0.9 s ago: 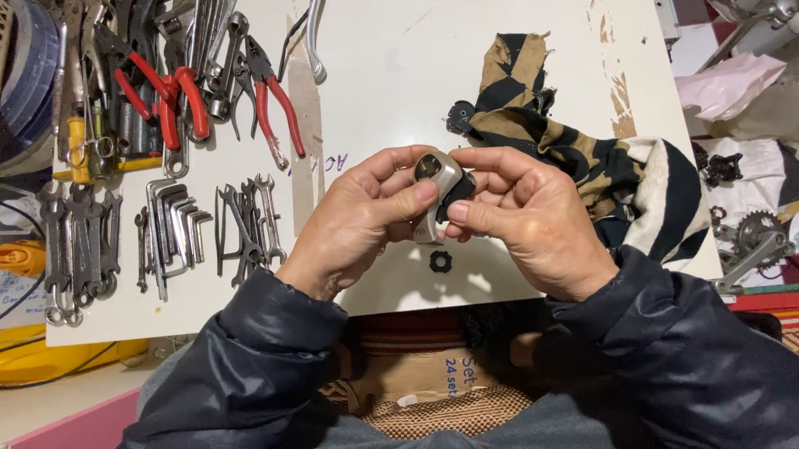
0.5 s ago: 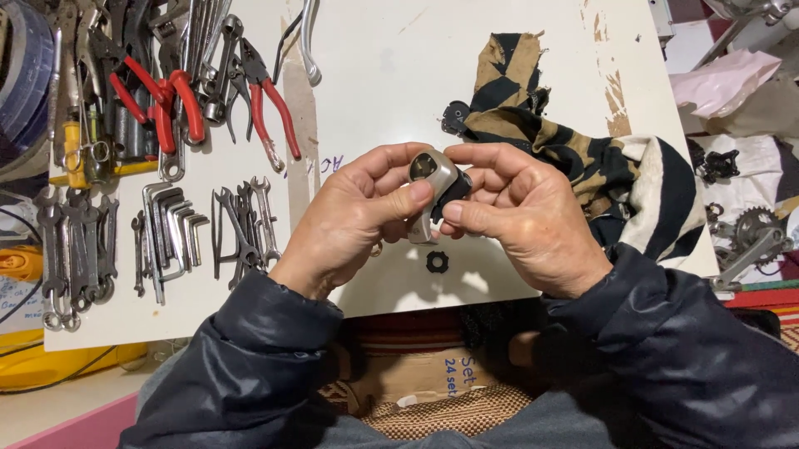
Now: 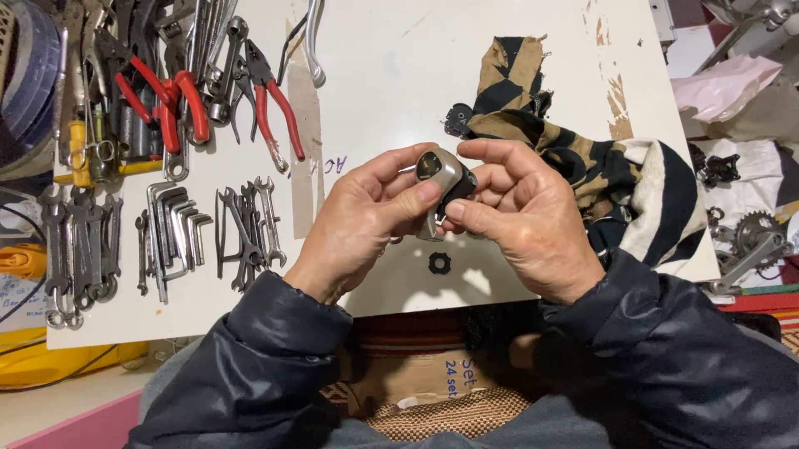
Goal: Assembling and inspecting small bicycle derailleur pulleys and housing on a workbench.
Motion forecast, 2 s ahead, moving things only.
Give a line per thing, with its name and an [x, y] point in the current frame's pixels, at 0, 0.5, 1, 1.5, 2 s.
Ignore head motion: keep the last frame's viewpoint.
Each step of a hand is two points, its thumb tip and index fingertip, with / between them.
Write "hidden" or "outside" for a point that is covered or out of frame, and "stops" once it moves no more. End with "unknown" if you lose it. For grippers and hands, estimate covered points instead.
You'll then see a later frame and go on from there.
left hand: [429, 191]/[436, 150] [431, 195]/[431, 140] [445, 215]/[444, 151] [417, 178]/[441, 161] [418, 185]/[451, 174]
right hand: [459, 213]/[460, 149] [457, 211]/[460, 156] [466, 194]/[455, 171] [480, 184]/[460, 158] [475, 173]/[453, 157]

